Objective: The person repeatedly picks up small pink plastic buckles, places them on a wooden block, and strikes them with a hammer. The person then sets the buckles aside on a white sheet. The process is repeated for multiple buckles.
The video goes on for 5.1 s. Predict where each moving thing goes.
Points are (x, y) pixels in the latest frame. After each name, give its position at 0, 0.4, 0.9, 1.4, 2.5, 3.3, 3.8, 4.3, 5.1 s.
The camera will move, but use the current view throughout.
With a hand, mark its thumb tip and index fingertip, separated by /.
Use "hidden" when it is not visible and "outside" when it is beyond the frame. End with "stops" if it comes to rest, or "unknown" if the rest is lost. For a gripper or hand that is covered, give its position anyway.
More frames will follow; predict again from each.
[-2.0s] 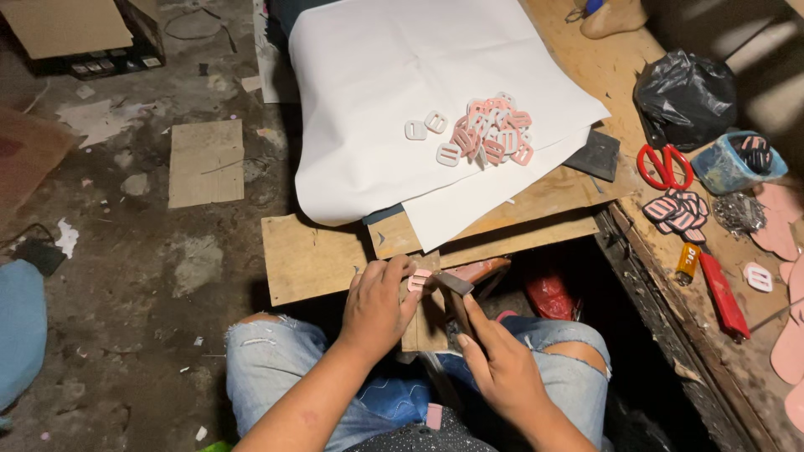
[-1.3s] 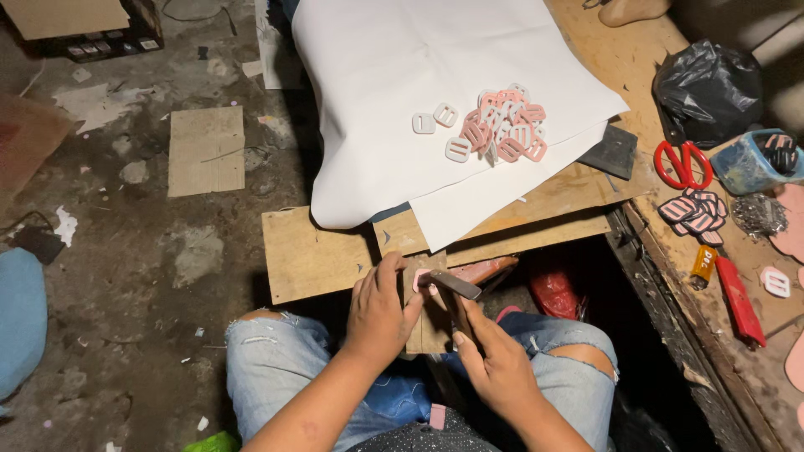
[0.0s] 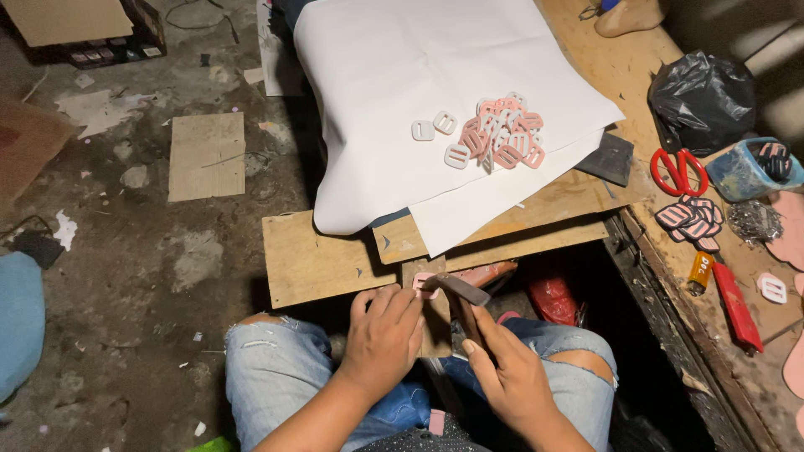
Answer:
hammer with wooden handle: (462, 311) (457, 313) (481, 320) (466, 313) (469, 324) (431, 304) (464, 328) (462, 321) (459, 322)
pink plastic buckle: (425, 284) (422, 282) (428, 288) (421, 290) (422, 285) (402, 264) (470, 255) (575, 139) (575, 139)
left hand: (421, 326)/(420, 297) (422, 320)/(420, 301) (432, 305)/(427, 282) (414, 301)/(421, 281) (415, 298)/(416, 272) (393, 265)/(399, 259) (447, 274)/(446, 255) (439, 285)/(437, 264) (430, 281)/(429, 266)
right hand: (468, 348)/(477, 309) (462, 344)/(472, 302) (479, 349)/(488, 308) (470, 348)/(480, 303) (469, 354)/(471, 325) (449, 348)/(452, 307) (487, 257)/(481, 256) (546, 162)/(556, 151) (554, 168)/(551, 170)

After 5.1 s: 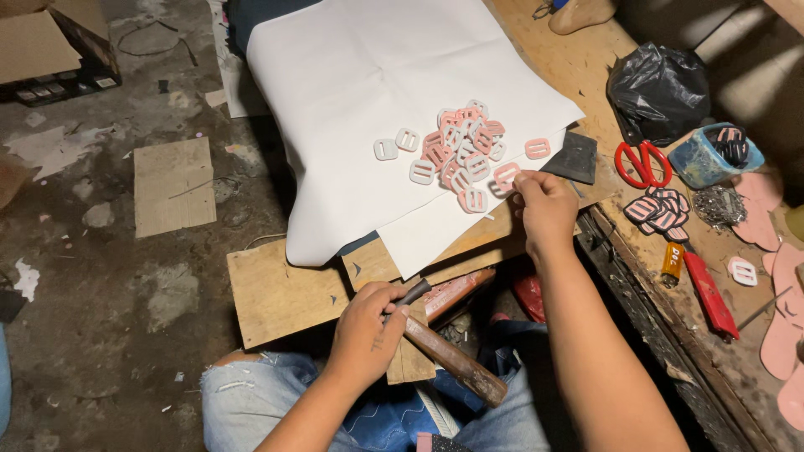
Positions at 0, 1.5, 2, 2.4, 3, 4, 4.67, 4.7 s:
pink plastic buckle: (506, 175) (529, 150) hidden hidden hidden hidden hidden hidden
pink plastic buckle: hidden (502, 185) (523, 154) (523, 154) hidden hidden hidden hidden
pink buckle with white back: (475, 200) (475, 200) (468, 218) (467, 224) (521, 152) (524, 157) hidden hidden
pink plastic buckle: hidden hidden hidden hidden hidden (457, 223) (417, 318) (415, 323)
left hand: (404, 310)/(403, 294) (405, 277)/(404, 259) (401, 255)/(402, 245) (401, 252)/(400, 246) (401, 249)/(402, 246) (402, 254)/(404, 245) (411, 338)/(413, 294) (411, 346)/(413, 294)
right hand: (521, 178)/(518, 180) (517, 187)/(523, 186) (467, 226)/(478, 216) (481, 236)/(479, 219) (513, 159)/(525, 151) (461, 229)/(465, 219) (432, 310)/(430, 308) (431, 312)/(429, 310)

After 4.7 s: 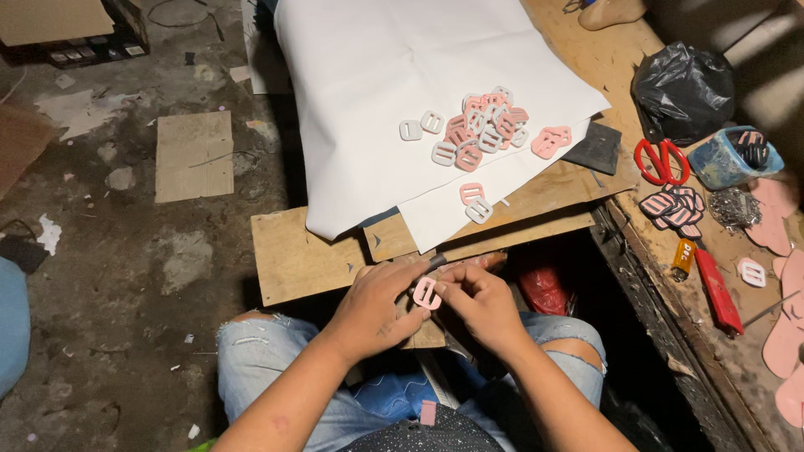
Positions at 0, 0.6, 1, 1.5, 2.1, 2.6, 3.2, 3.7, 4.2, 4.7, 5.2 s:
hammer with wooden handle: (450, 320) (488, 296) (464, 309) (447, 294) (454, 295) (452, 307) (441, 293) (455, 293) (467, 303) (439, 291) (453, 301)
pink plastic buckle: (427, 294) (415, 278) (419, 277) (418, 277) (417, 273) (418, 270) (418, 282) (423, 279) (420, 274) (377, 264) (446, 286)
left hand: (424, 312)/(429, 264) (418, 294)/(408, 266) (409, 287)/(411, 268) (412, 281)/(378, 268) (415, 279)/(379, 263) (412, 280)/(381, 265) (417, 314)/(418, 301) (412, 299)/(409, 287) (416, 296)/(416, 277) (380, 272)/(373, 257) (443, 279)/(449, 264)
right hand: (442, 287)/(440, 285) (485, 316)/(489, 284) (462, 329)/(459, 297) (452, 314)/(450, 284) (464, 320)/(462, 288) (462, 333)/(458, 304) (447, 317)/(443, 284) (464, 323)/(459, 290) (464, 325)/(462, 292) (448, 323)/(458, 288) (461, 279)/(453, 276)

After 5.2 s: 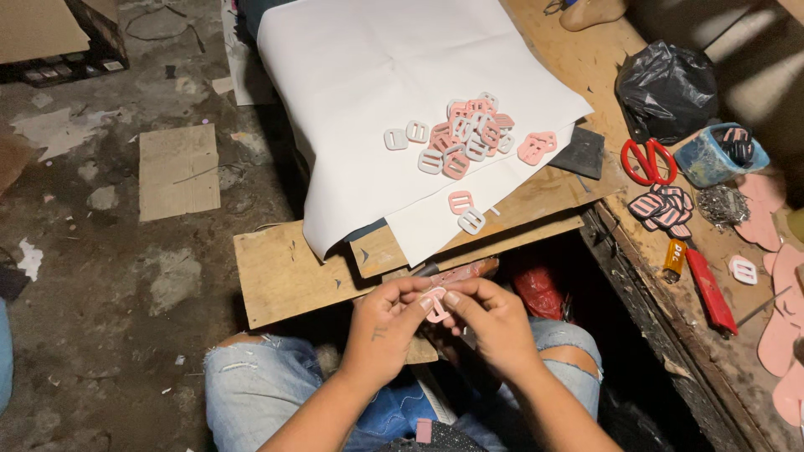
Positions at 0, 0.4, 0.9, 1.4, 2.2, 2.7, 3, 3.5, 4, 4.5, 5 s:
pink plastic buckle: (436, 304) (542, 146) hidden hidden hidden hidden hidden hidden hidden hidden hidden
pink plastic buckle: hidden hidden (490, 140) (525, 155) hidden hidden hidden hidden hidden hidden hidden
pink plastic buckle: hidden hidden hidden hidden (502, 147) (494, 188) (496, 192) hidden hidden hidden hidden
left hand: (433, 298)/(438, 282) (406, 256)/(403, 239) stops
right hand: (451, 295)/(443, 292) (547, 151)/(549, 146) (495, 147)/(504, 133) (519, 170)/(522, 151) (507, 155)/(511, 146) (501, 202)/(502, 194) (502, 210)/(505, 203) (509, 141)/(513, 128) (502, 142)/(515, 131) (536, 121)/(532, 123) (503, 127)/(509, 115)

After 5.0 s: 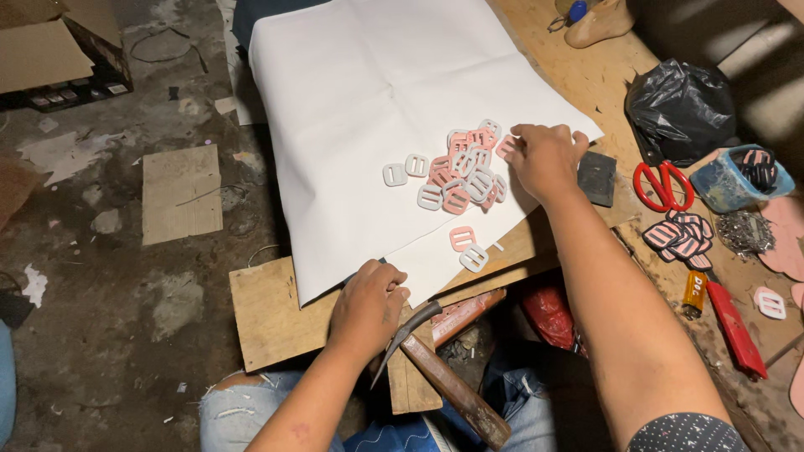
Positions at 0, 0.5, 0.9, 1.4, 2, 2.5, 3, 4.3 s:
pink plastic buckle: hidden hidden (520, 181) (535, 175) (533, 173) hidden hidden hidden
pink plastic buckle: hidden hidden (496, 202) (496, 202) (534, 188) (565, 186) stops
pink buckle with white back: hidden hidden (482, 192) (482, 192) (482, 192) (482, 195) (479, 213) (429, 340)
left hand: (404, 293)/(400, 282) (405, 292)/(400, 282) (405, 292)/(401, 281) (404, 293)/(400, 282) (405, 293)/(400, 282) (405, 292)/(400, 282) (405, 292)/(400, 282) (416, 353)/(421, 339)
right hand: (508, 154)/(513, 141) (510, 187)/(515, 166) (528, 182)/(526, 177) (540, 180)/(549, 172) (546, 181)/(544, 181) (478, 216)/(496, 193) (493, 219)/(492, 214) (452, 410)/(453, 360)

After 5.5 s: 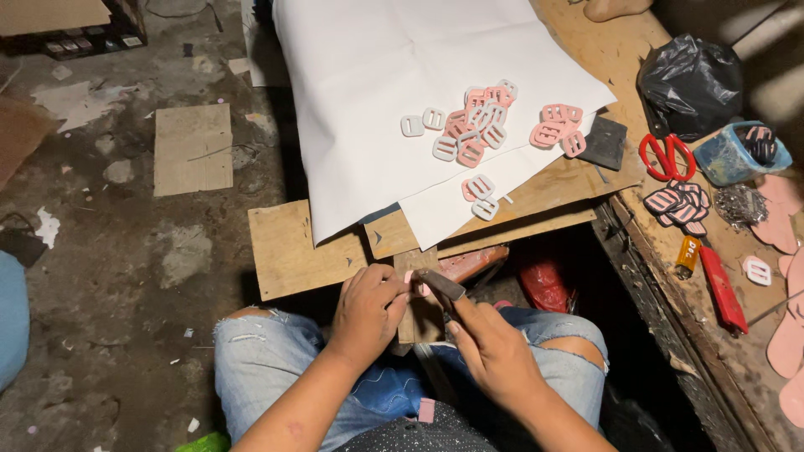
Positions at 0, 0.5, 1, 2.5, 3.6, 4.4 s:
hammer with wooden handle: (446, 303) (450, 321) (464, 311) (474, 301) (461, 297) (433, 306)
pink buckle with white back: (416, 281) (418, 279) (418, 281) (424, 271) (418, 275) (431, 270)
left hand: (405, 299)/(405, 290) (407, 297)/(406, 289) (411, 302)/(411, 292) (428, 289)/(425, 272) (418, 296)/(416, 290) (415, 276)/(418, 264)
right hand: (453, 332)/(452, 298) (456, 347)/(452, 315) (466, 333)/(463, 305) (474, 329)/(478, 293) (463, 317)/(467, 281) (451, 309)/(461, 275)

